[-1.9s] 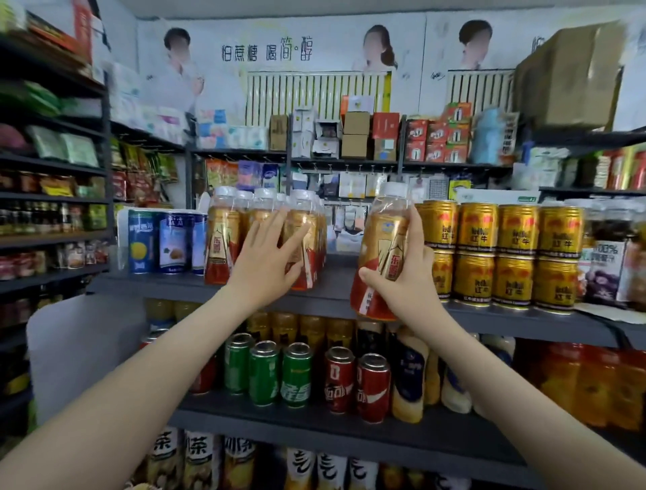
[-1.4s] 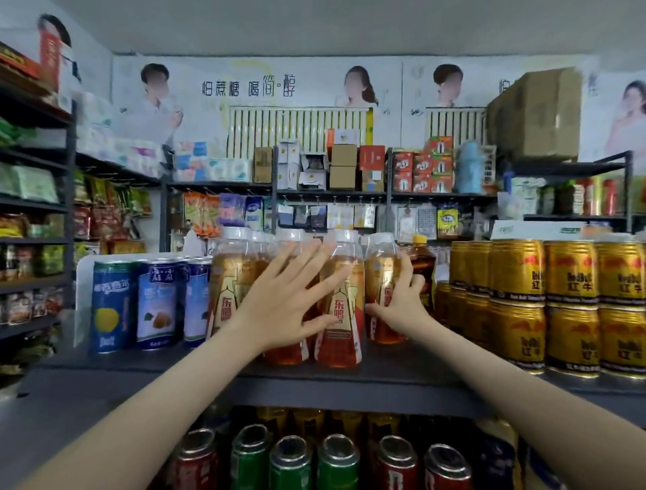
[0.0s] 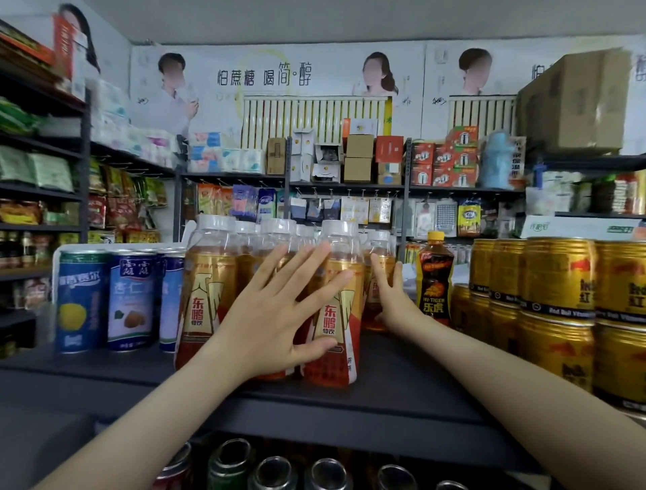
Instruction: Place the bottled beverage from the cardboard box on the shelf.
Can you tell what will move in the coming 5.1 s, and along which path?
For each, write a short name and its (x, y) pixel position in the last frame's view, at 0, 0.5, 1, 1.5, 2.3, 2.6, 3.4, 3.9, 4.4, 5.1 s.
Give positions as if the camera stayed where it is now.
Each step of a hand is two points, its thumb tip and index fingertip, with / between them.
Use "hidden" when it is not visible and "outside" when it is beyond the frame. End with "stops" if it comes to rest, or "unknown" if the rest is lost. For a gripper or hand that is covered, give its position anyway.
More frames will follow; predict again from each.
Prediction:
white-capped gold and red drink bottle: (378, 281) (402, 287) stops
left hand: (335, 329)/(342, 264) (298, 402)/(293, 343) outside unknown
right hand: (384, 316)/(373, 249) (360, 340)/(355, 310) outside outside outside outside outside outside outside outside

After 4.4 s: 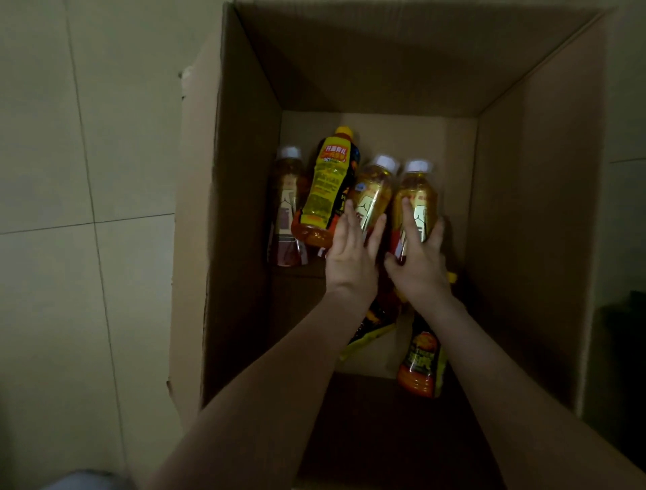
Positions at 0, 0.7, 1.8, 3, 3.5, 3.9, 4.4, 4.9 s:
white-capped gold and red drink bottle: (414, 214) (516, 272) hidden hidden hidden hidden hidden hidden
white-capped gold and red drink bottle: (367, 205) (405, 257) hidden hidden hidden hidden hidden hidden
left hand: (380, 257)/(379, 207) (440, 294)/(393, 216) unknown
right hand: (387, 251)/(410, 194) (463, 307)/(539, 234) unknown

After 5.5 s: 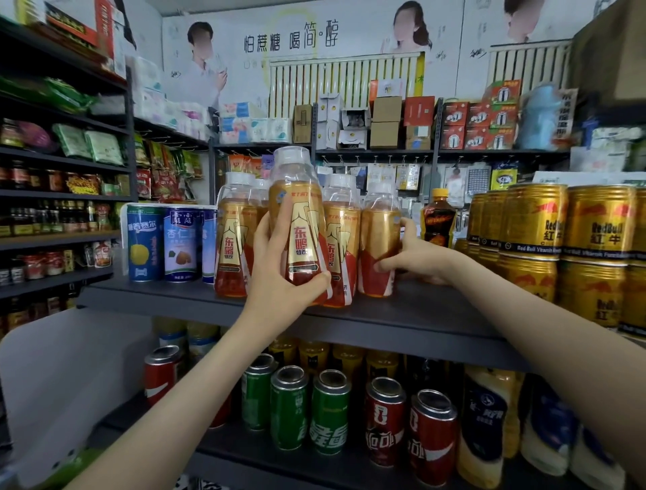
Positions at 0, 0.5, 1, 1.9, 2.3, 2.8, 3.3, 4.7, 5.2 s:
white-capped gold and red drink bottle: (299, 227) (297, 221) (294, 230) (399, 245) (389, 242) (378, 242) (375, 244) hidden hidden
left hand: (330, 272)/(291, 188) (327, 268)/(293, 190) (327, 277)/(291, 196) (392, 266)/(381, 201) (354, 277)/(352, 217) (354, 279)/(351, 217) (322, 320)/(317, 281) outside outside
right hand: (374, 271)/(393, 222) (377, 266)/(411, 220) (365, 234)/(402, 205) (383, 254)/(388, 234) (372, 267)/(392, 227) (366, 265)/(394, 225) (347, 311)/(348, 261) outside outside

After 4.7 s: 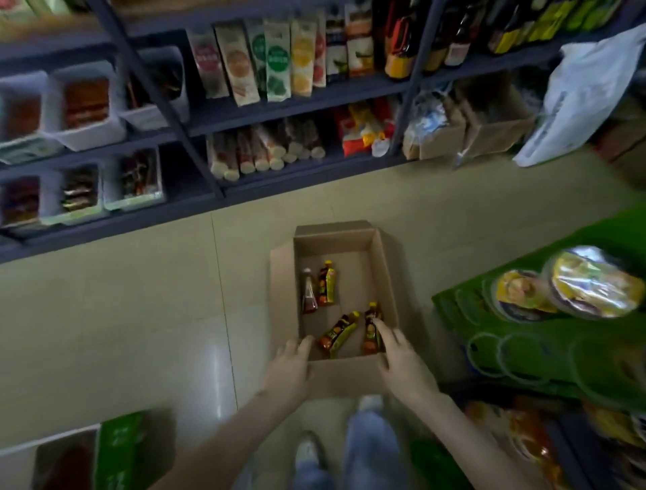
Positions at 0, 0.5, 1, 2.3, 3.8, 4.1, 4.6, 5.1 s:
left hand: (311, 363)/(310, 331) (322, 312)/(315, 293) (320, 308)/(312, 292) unknown
right hand: (378, 353)/(374, 313) (356, 311)/(352, 288) (358, 325)/(355, 304) unknown

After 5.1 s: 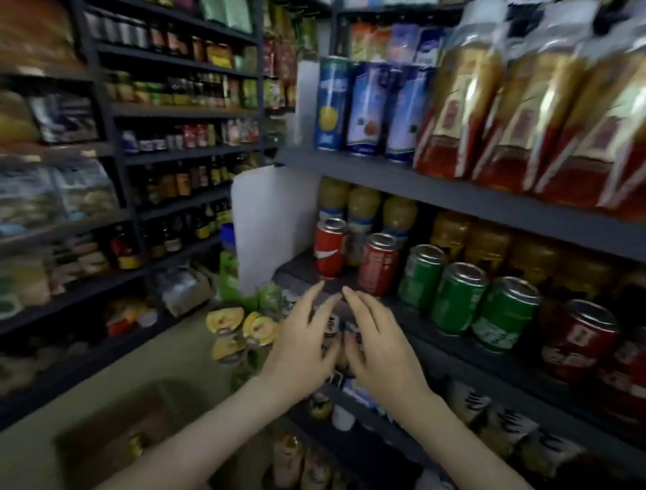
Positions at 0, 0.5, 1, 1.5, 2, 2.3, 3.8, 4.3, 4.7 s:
yellow-capped black Hi-Tiger bottle: outside outside outside outside outside outside (358, 331) (632, 174) outside
yellow-capped black Hi-Tiger bottle: (184, 487) (184, 487) (184, 487) (184, 487) (184, 474) (146, 457) (447, 372) outside outside
left hand: (340, 333)/(340, 291) (112, 410)/(118, 382) outside/(53, 458) outside outside (98, 477)/(75, 470) (360, 370)/(347, 255) outside/(608, 71) outside/(633, 5)
right hand: (345, 334)/(345, 287) (141, 388)/(135, 357) (121, 448)/(116, 414) (162, 483)/(161, 457) outside/(163, 469) (132, 464)/(128, 438) (408, 423)/(538, 329) outside outside

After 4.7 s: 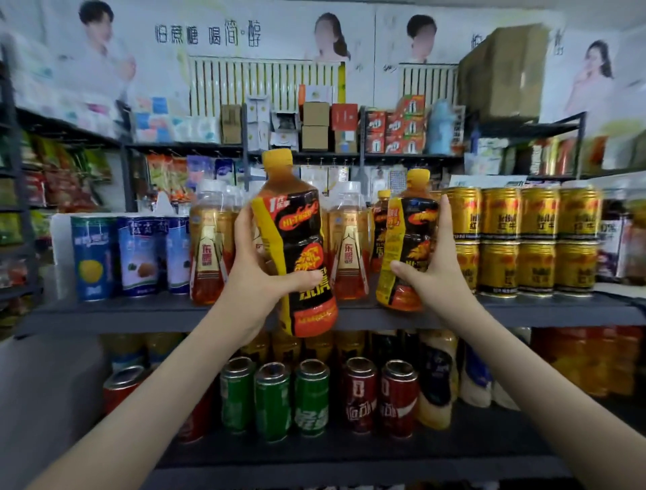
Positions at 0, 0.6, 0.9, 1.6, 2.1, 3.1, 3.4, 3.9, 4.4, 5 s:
yellow-capped black Hi-Tiger bottle: (294, 248) (332, 230) (327, 221) (362, 226) (425, 228) (401, 235) (399, 235) hidden hidden hidden
yellow-capped black Hi-Tiger bottle: (409, 242) (395, 238) (393, 235) (385, 231) (385, 231) (385, 231) (385, 231) hidden hidden hidden
left hand: (325, 281)/(272, 197) (356, 258)/(295, 186) (353, 250)/(296, 177) (381, 256)/(337, 184) (419, 209)/(401, 170) (364, 259)/(362, 215) (351, 295)/(349, 261) outside unknown
right hand: (389, 260)/(441, 193) (383, 264)/(403, 199) (381, 264)/(401, 201) (391, 223)/(394, 184) (406, 266)/(450, 188) (391, 267)/(413, 211) (372, 299)/(372, 255) outside outside outside

